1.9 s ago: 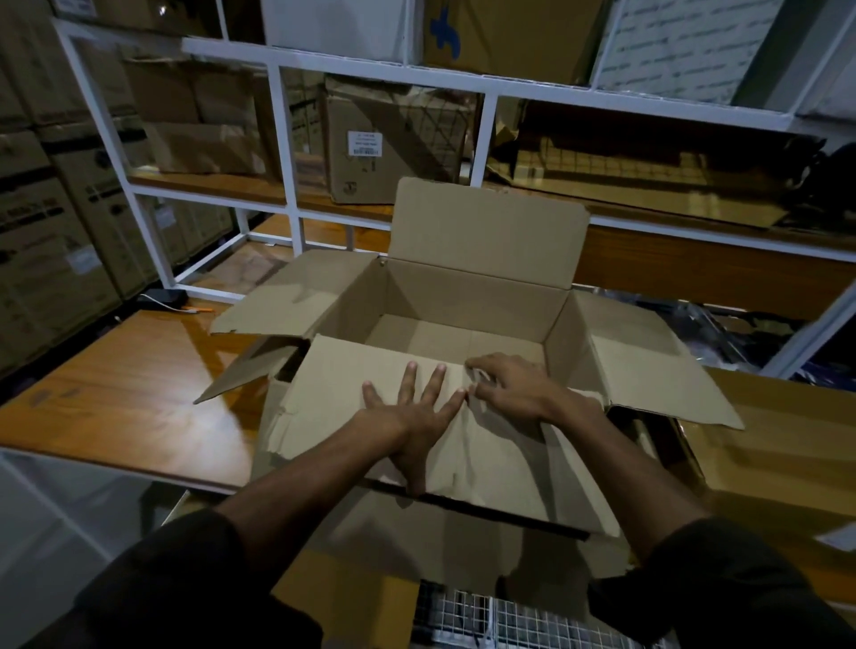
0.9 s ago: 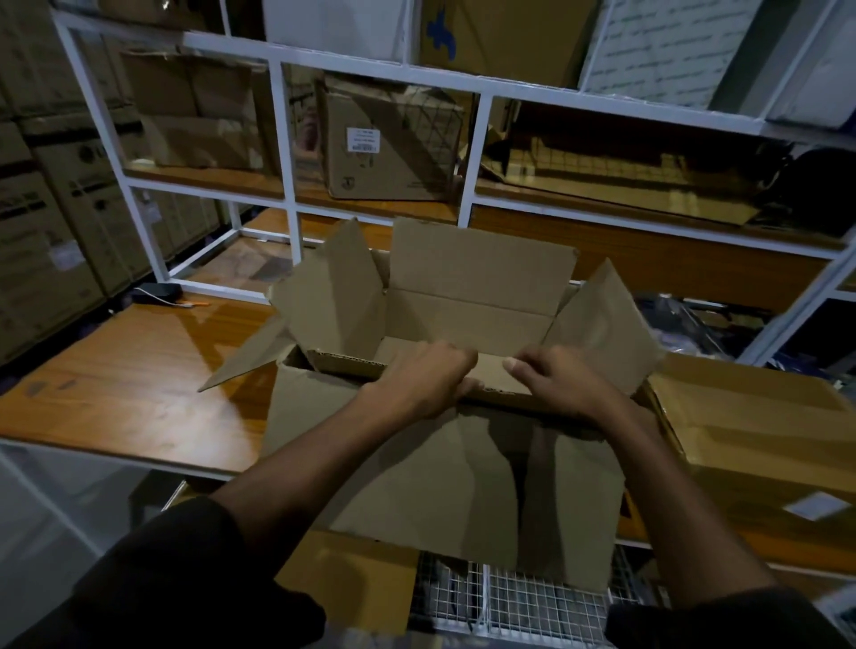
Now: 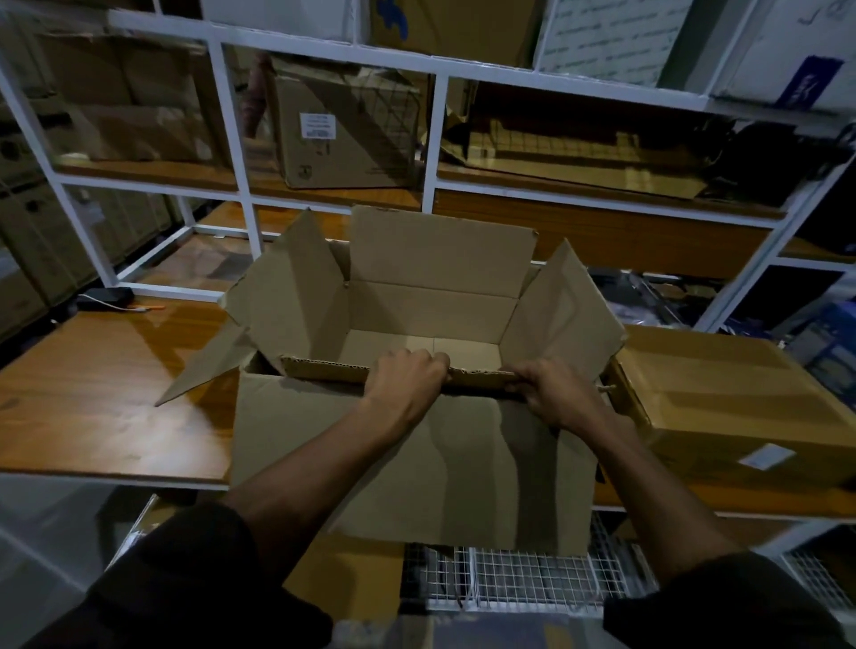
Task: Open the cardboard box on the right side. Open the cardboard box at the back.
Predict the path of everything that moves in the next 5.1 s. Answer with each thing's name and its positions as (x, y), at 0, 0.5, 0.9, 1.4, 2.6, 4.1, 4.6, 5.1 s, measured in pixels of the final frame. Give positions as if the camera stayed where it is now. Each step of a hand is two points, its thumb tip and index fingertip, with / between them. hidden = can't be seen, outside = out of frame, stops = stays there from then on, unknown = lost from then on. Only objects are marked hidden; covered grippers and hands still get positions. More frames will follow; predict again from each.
plain brown cardboard box: (421, 328) (500, 330) stops
yellow-brown iced tea cardboard box: (722, 401) (722, 401) (722, 401) (722, 401) (698, 367) (727, 372) (742, 376) (750, 387)
left hand: (447, 370)/(436, 360) (544, 353)/(528, 345) (723, 346)/(710, 326) (761, 383)/(740, 369) (693, 357)/(672, 345) (704, 431)/(694, 392) (714, 433)/(713, 394) (730, 447)/(713, 404)
right hand: (510, 386)/(497, 382) (545, 336)/(535, 348) (728, 324)/(715, 331) (768, 382)/(756, 379) (717, 362)/(716, 354) (742, 416)/(750, 386) (767, 379)/(778, 344) (796, 372)/(813, 305)

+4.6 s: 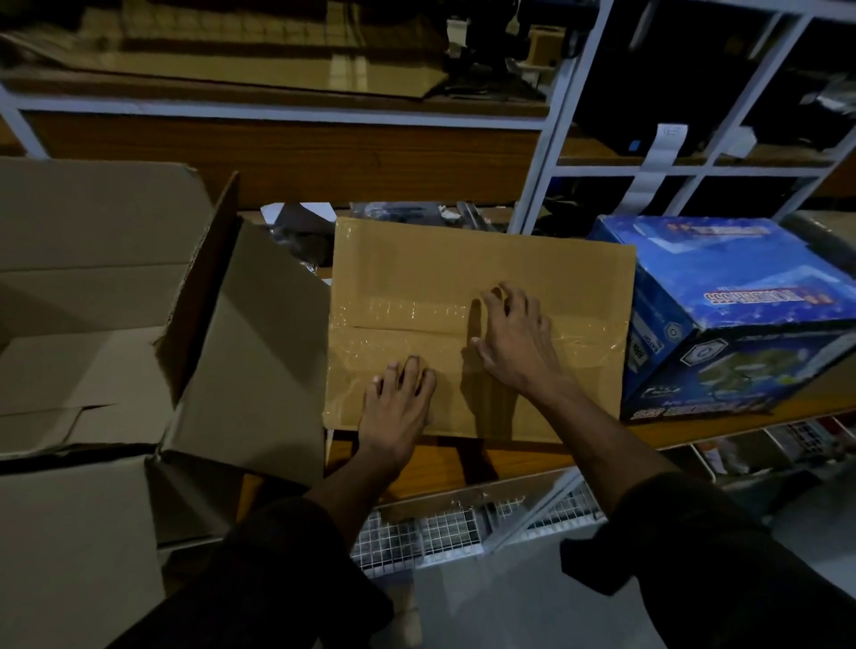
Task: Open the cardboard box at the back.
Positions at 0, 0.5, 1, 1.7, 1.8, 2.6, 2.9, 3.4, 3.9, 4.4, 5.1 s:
yellow-brown iced tea cardboard box: (477, 332) (480, 348) (485, 357) (465, 333) (460, 323) (463, 328) (469, 339) (463, 340) (461, 342) (441, 334) (452, 333)
left hand: (429, 414)/(427, 366) (437, 433)/(424, 380) (447, 364)/(447, 290) (404, 349)/(410, 272) (395, 354)/(404, 283) (425, 294)/(407, 263) (429, 333)/(405, 281) (431, 399)/(418, 349) (426, 389)/(402, 338) (375, 328)/(354, 290) (389, 302)/(379, 289)
right hand: (475, 341)/(488, 293) (504, 328)/(509, 239) (515, 342)/(523, 261) (492, 341)/(507, 287) (481, 343)/(501, 298) (497, 275)/(509, 286) (500, 310)/(524, 276) (498, 391)/(508, 362) (467, 397)/(470, 383) (422, 342)/(425, 328) (425, 296)/(432, 305)

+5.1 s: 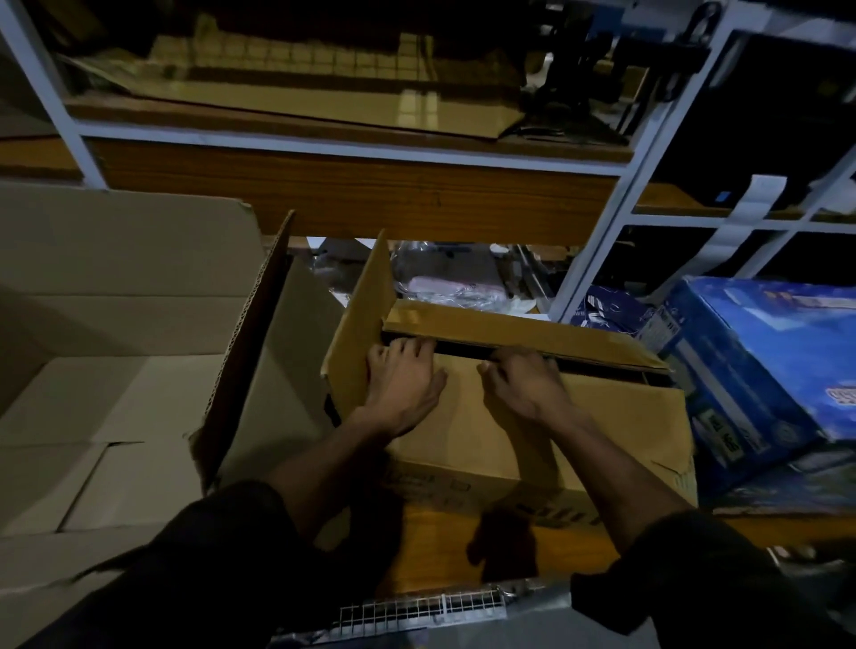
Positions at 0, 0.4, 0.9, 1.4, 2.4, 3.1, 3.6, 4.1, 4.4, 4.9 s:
yellow-brown iced tea cardboard box: (515, 408) (534, 430) (523, 456) (525, 454) (507, 465) (526, 481) (518, 473) (522, 465) (515, 464) (512, 469)
left hand: (445, 366)/(433, 347) (472, 348)/(446, 369) (482, 473)/(465, 484) (505, 503)/(491, 479) (506, 530)/(497, 496) (536, 506)/(532, 486) (524, 506)/(527, 492) (533, 504)/(527, 484) (531, 506)/(522, 486) (526, 451)/(509, 425)
right hand: (485, 361)/(490, 369) (514, 353)/(533, 387) (548, 477)/(542, 483) (542, 519)/(531, 495) (526, 521)/(529, 503) (544, 514)/(551, 511) (544, 496)/(576, 461) (606, 480)/(635, 432) (633, 472)/(666, 430) (632, 459)/(654, 438)

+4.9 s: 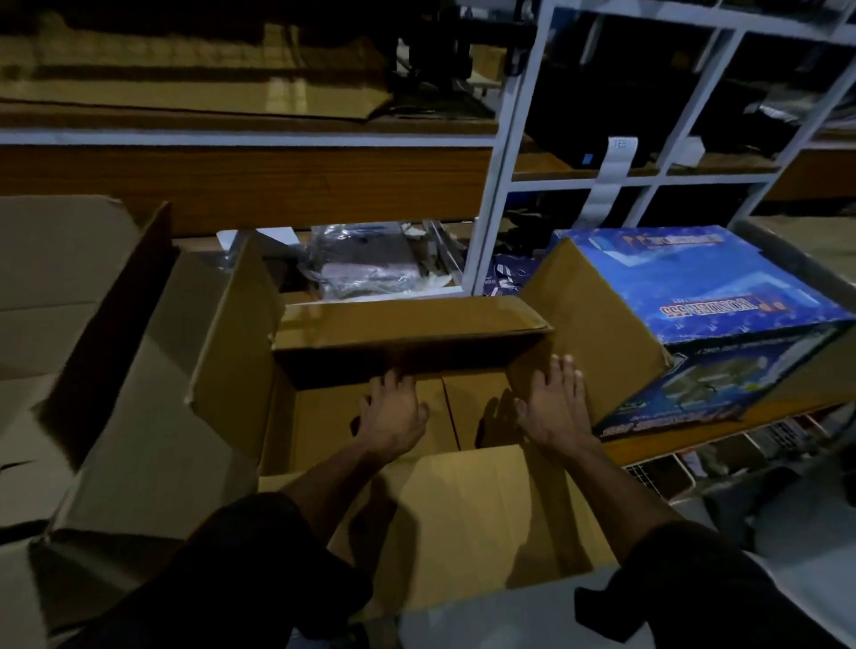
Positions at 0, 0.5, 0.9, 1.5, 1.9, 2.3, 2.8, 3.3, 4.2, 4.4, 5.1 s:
yellow-brown iced tea cardboard box: (415, 422) (415, 396) (405, 374) (396, 386) (406, 395) (406, 407) (419, 403) (462, 377) outside outside outside
left hand: (424, 402)/(410, 383) (401, 326)/(386, 279) (377, 311)/(365, 268) (367, 334)/(362, 294) (407, 431)/(395, 430) (405, 495)/(396, 452) (377, 500)/(391, 405) (393, 520)/(437, 403) outside unknown
right hand: (517, 394)/(537, 374) (458, 351)/(475, 322) (426, 312)/(441, 281) (429, 348)/(442, 315) (431, 413)/(444, 418) (452, 511)/(448, 448) (456, 461)/(460, 426) (508, 462)/(517, 405) outside outside outside

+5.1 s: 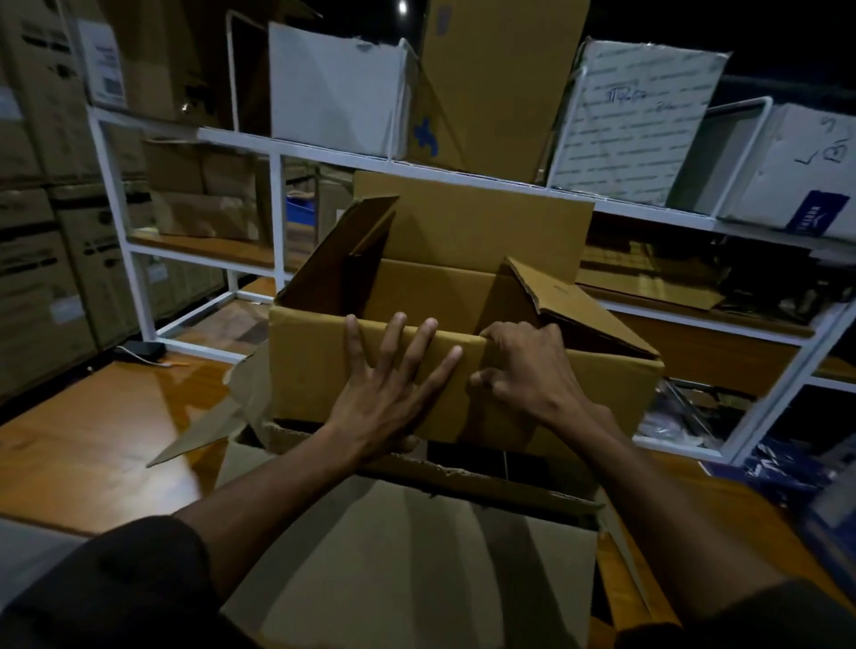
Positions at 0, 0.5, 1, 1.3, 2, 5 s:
yellow-brown iced tea cardboard box: (461, 335) (453, 361) (450, 381) (440, 393) (435, 406) (432, 434)
left hand: (414, 445)/(445, 335) (405, 449)/(437, 352) (403, 455)/(444, 367) (395, 472)/(442, 377) (431, 437)/(422, 411) (376, 397)/(368, 389)
right hand: (470, 373)/(478, 337) (457, 381)/(466, 355) (448, 395)/(456, 365) (442, 388)/(451, 375) (455, 432)/(465, 407) (420, 429)/(416, 413)

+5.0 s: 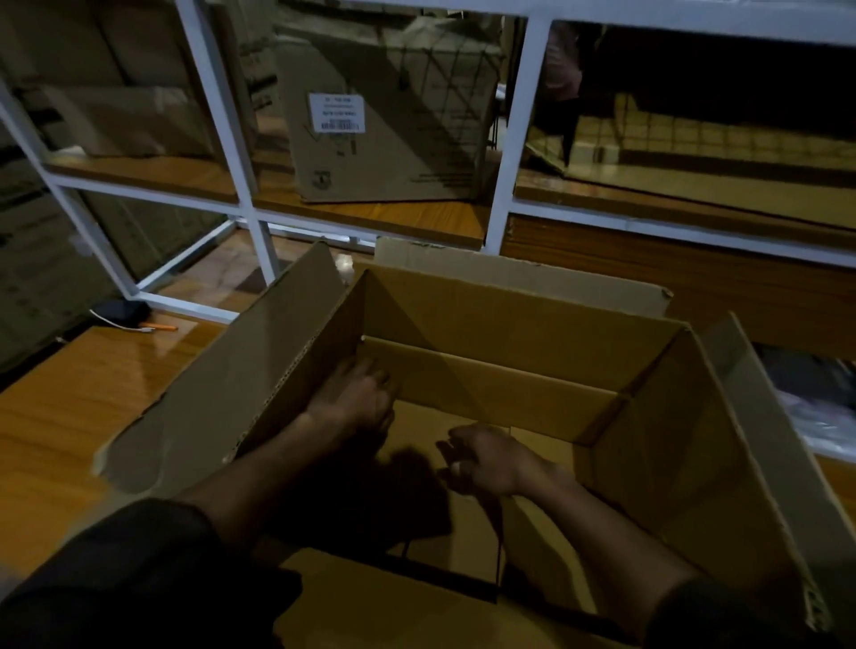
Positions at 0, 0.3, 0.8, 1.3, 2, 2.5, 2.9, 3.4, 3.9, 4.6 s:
yellow-brown iced tea cardboard box: (475, 462) (473, 463) (462, 472) (464, 475) (478, 469) (488, 469) (481, 467) stops
left hand: (390, 410)/(381, 389) (344, 387)/(351, 355) (329, 389)/(335, 362) (344, 399)/(343, 363) (446, 412)/(455, 362) (602, 494)/(604, 435) (594, 506)/(590, 448) (576, 504)/(568, 444) (585, 485)/(575, 435) (628, 549)/(613, 477)
right hand: (456, 466)/(452, 431) (410, 425)/(408, 389) (335, 420)/(335, 398) (340, 416)/(352, 369) (461, 417)/(466, 367) (657, 470)/(662, 441) (633, 479)/(639, 462) (597, 484)/(614, 489) (593, 491)/(594, 468) (661, 551)/(676, 553)

